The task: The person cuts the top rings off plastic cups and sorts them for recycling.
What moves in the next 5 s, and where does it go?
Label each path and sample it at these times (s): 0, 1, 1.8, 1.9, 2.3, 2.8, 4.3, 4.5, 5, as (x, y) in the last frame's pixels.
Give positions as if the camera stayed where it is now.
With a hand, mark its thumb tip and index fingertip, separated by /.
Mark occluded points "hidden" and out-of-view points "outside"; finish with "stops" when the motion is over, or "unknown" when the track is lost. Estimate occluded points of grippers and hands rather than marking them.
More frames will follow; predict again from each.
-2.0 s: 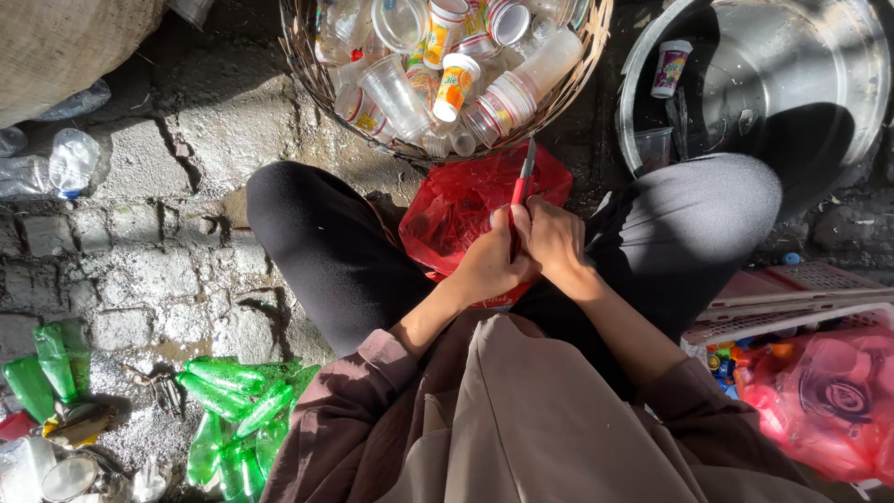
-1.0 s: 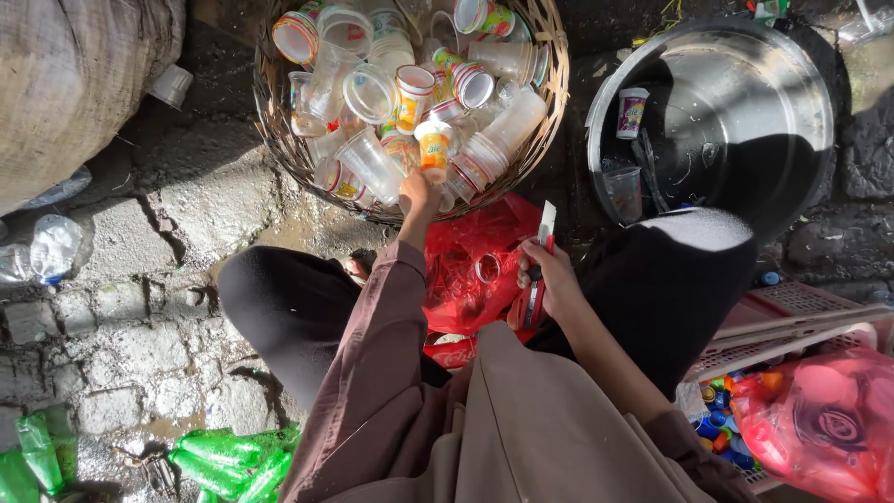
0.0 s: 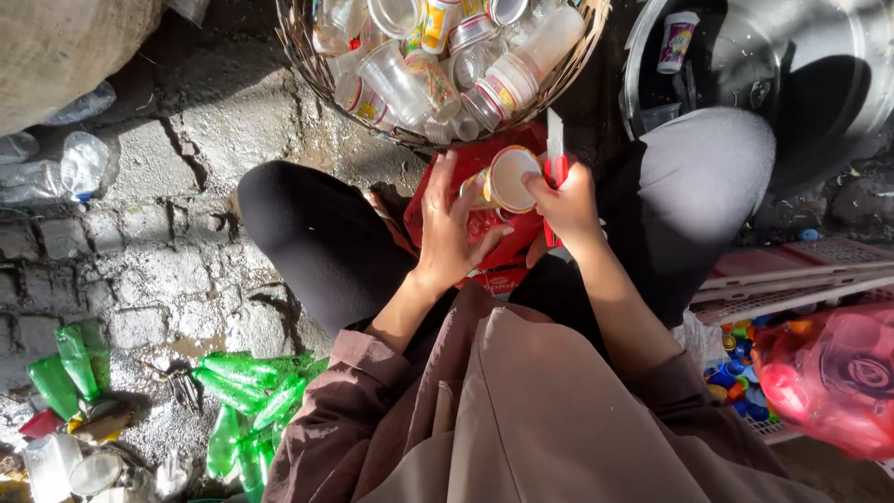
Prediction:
red utility knife: (556, 175) (519, 227) (506, 226) (506, 226) (509, 213) (527, 225) (559, 234) (562, 236) (567, 243)
orange-printed white plastic cup: (503, 183) (465, 204) (459, 200) (459, 200) (473, 208) (481, 222) (496, 252) (493, 260) (493, 242)
left hand: (512, 225)/(481, 175) (484, 207)/(478, 203) (481, 211)/(478, 215) (482, 211)/(478, 216) (489, 215)/(486, 215) (505, 239)/(482, 195) (507, 287)/(520, 242) (496, 286)/(526, 236) (535, 278)/(515, 230)
right hand: (528, 178)/(531, 178) (509, 215)/(506, 218) (499, 224)/(508, 230) (499, 223)/(508, 229) (501, 212)/(508, 216) (525, 220)/(503, 186) (546, 244)/(525, 205) (548, 247)/(537, 219) (550, 251)/(536, 201)

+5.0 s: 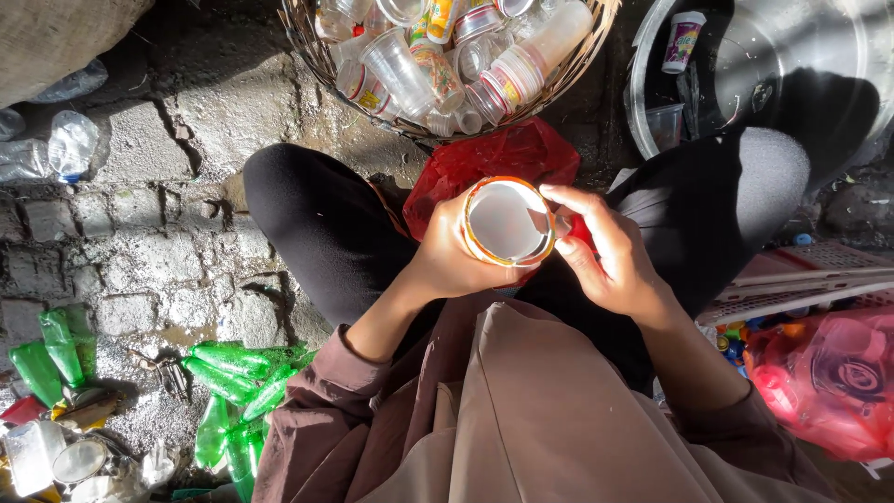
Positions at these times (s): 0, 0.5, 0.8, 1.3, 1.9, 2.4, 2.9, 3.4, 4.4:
red utility knife: (576, 231) (579, 236) (578, 245) (593, 246) (592, 250) (595, 246) (593, 254) (584, 251) (578, 235)
orange-printed white plastic cup: (504, 224) (512, 244) (509, 257) (503, 233) (510, 258) (529, 244) (515, 257) (511, 266) (505, 181)
left hand: (542, 266)/(524, 216) (527, 305)/(536, 260) (513, 315)/(529, 276) (535, 283)/(527, 210) (522, 319)/(534, 264) (565, 295)/(535, 205) (527, 319)/(541, 262) (509, 316)/(533, 281) (528, 207)/(530, 222)
right hand: (558, 238)/(545, 188) (566, 250)/(551, 203) (566, 262)/(545, 222) (572, 252)/(556, 207) (580, 268)/(552, 208) (580, 251)/(563, 192) (576, 259)/(556, 218) (568, 259)/(543, 222) (550, 223)/(556, 181)

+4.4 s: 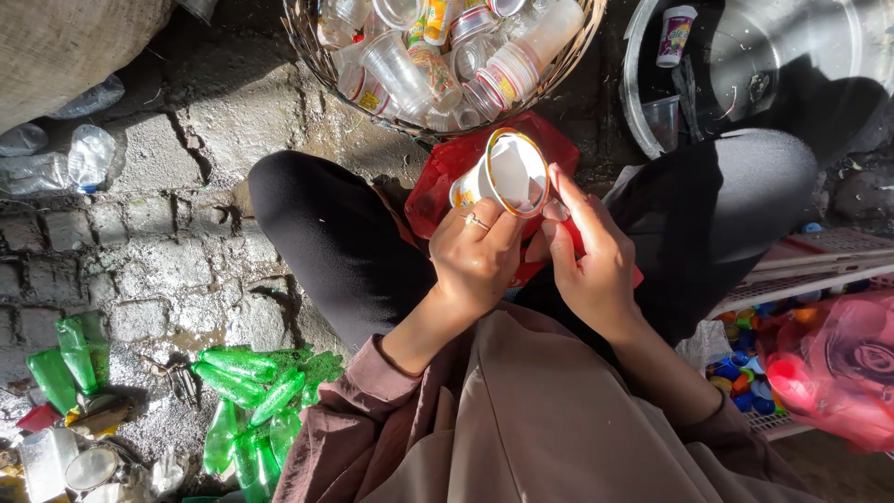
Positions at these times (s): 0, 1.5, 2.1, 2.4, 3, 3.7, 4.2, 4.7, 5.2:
red utility knife: (573, 231) (544, 223) (538, 220) (535, 213) (509, 204) (485, 206) (504, 208) (514, 216) (716, 132)
orange-printed white plastic cup: (497, 179) (480, 172) (481, 177) (482, 188) (467, 195) (461, 193) (439, 192) (468, 187) (767, 42)
orange-edged plastic cup ring: (517, 172) (488, 161) (495, 164) (489, 175) (473, 185) (466, 186) (491, 177) (486, 195) (481, 211)
left hand: (521, 204)/(524, 219) (505, 192)/(502, 194) (503, 200)/(504, 193) (503, 206)/(509, 207) (485, 213)/(483, 213) (476, 208)/(471, 209) (452, 207)/(446, 205) (453, 170)/(449, 169) (477, 139)/(474, 135)
right hand: (545, 220)/(549, 177) (519, 215)/(517, 182) (517, 215)/(517, 192) (517, 210)/(520, 181) (496, 205)/(494, 195) (485, 207)/(489, 200) (498, 194)/(503, 193) (483, 195)/(490, 204) (822, 56)/(743, 89)

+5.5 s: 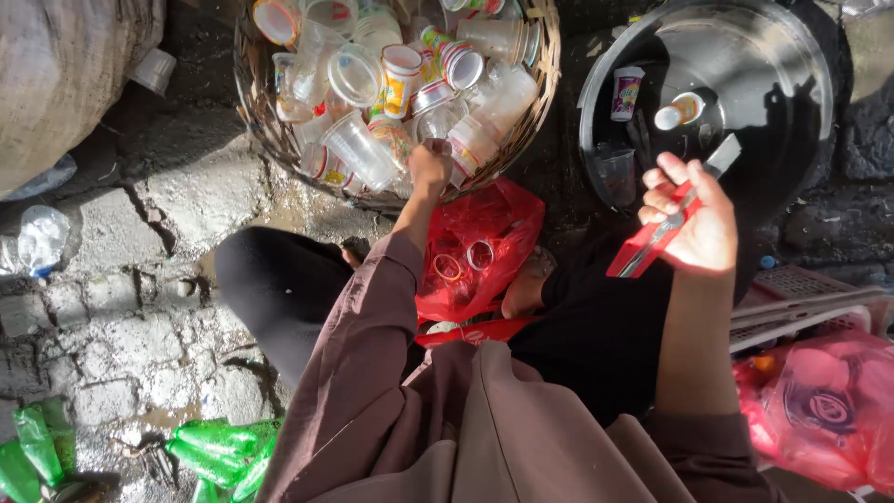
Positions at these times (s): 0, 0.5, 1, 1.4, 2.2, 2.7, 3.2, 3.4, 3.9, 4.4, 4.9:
red utility knife: (670, 217) (656, 181) (637, 171) (503, 142) (466, 263) (457, 291) (454, 290) (453, 287) (454, 285) (457, 291) (467, 278)
purple-printed white plastic cup: (461, 66) (457, 58) (452, 49) (462, 153) (403, 260) (413, 267) (409, 266) (409, 267) (411, 270) (410, 271) (421, 268)
left hand: (444, 151)/(444, 147) (467, 58)/(469, 54) (436, 55)/(436, 27) (417, 157)/(401, 113) (411, 270)/(409, 265) (429, 278)/(426, 274) (429, 277)/(429, 274) (431, 280)/(429, 278) (431, 282)/(430, 282) (429, 285)/(429, 287) (443, 283)/(365, 242)
right hand: (697, 167)/(666, 160) (673, 131)/(646, 135) (648, 123)/(626, 125) (459, 182)/(470, 148) (458, 261)/(451, 245) (456, 293)/(437, 258) (446, 292)/(433, 265) (445, 289)/(436, 265) (443, 285)/(438, 266) (438, 287)/(431, 262) (459, 269)/(447, 247)

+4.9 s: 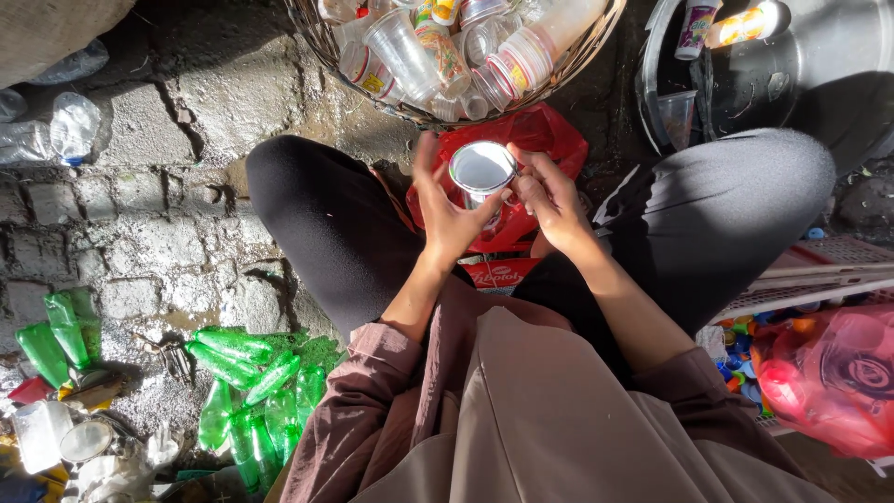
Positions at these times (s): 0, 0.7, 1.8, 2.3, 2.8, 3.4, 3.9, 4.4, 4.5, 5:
red utility knife: (529, 189) (534, 202) (549, 200) (559, 201) (566, 210) (575, 204) (582, 219) (581, 205) (590, 203) (583, 222)
purple-printed white plastic cup: (482, 175) (481, 194) (492, 191) (506, 198) (508, 198) (502, 201) (514, 215) (512, 209) (521, 193) (517, 220)
left hand: (504, 191)/(429, 138) (507, 224)/(494, 177) (520, 219)/(503, 165) (537, 232)/(525, 187) (540, 228)/(523, 181) (533, 238)/(523, 182) (522, 253)/(527, 202) (520, 249)/(531, 199) (533, 236)/(521, 170) (530, 264)/(526, 223)
right hand: (523, 177)/(512, 154) (517, 208)/(505, 178) (542, 210)/(524, 167) (545, 211)/(539, 184) (566, 224)/(542, 176) (553, 214)/(537, 177) (560, 225)/(543, 184) (563, 210)/(548, 175) (574, 213)/(568, 168) (566, 235)/(553, 199)

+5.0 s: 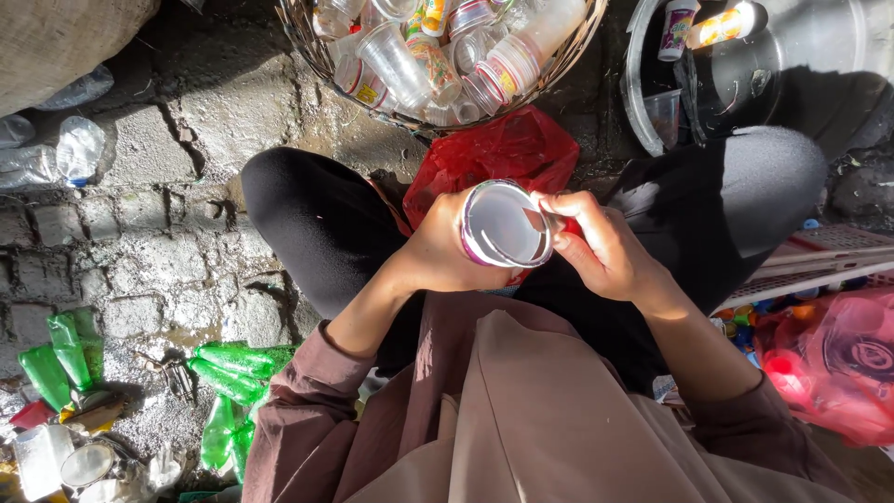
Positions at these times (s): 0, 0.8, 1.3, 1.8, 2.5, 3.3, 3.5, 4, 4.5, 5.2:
red utility knife: (567, 225) (576, 212) (558, 230) (576, 234) (575, 232) (578, 238) (577, 241) (559, 251) (539, 239) (579, 213)
purple-printed white plastic cup: (503, 225) (516, 203) (495, 219) (499, 233) (503, 219) (507, 247) (501, 254) (483, 265) (478, 252) (581, 122)
purple-edged plastic cup ring: hidden hidden hidden (527, 223) (514, 217) (527, 246) (524, 250) (515, 260) (502, 169) (456, 212)
left hand: (517, 268)/(511, 228) (529, 249)/(521, 179) (527, 253)/(509, 214) (522, 287)/(527, 235) (529, 269)/(519, 211) (504, 304)/(532, 254) (492, 311)/(527, 270) (457, 291)/(513, 287) (472, 305)/(518, 252) (521, 117)/(508, 116)
right hand: (552, 238)/(538, 204) (560, 215)/(554, 186) (555, 244)/(528, 186) (562, 239)/(545, 214) (561, 243)/(552, 214) (566, 254)/(549, 217) (566, 256)/(566, 199) (556, 254)/(537, 238) (517, 203)/(513, 199) (575, 156)/(573, 167)

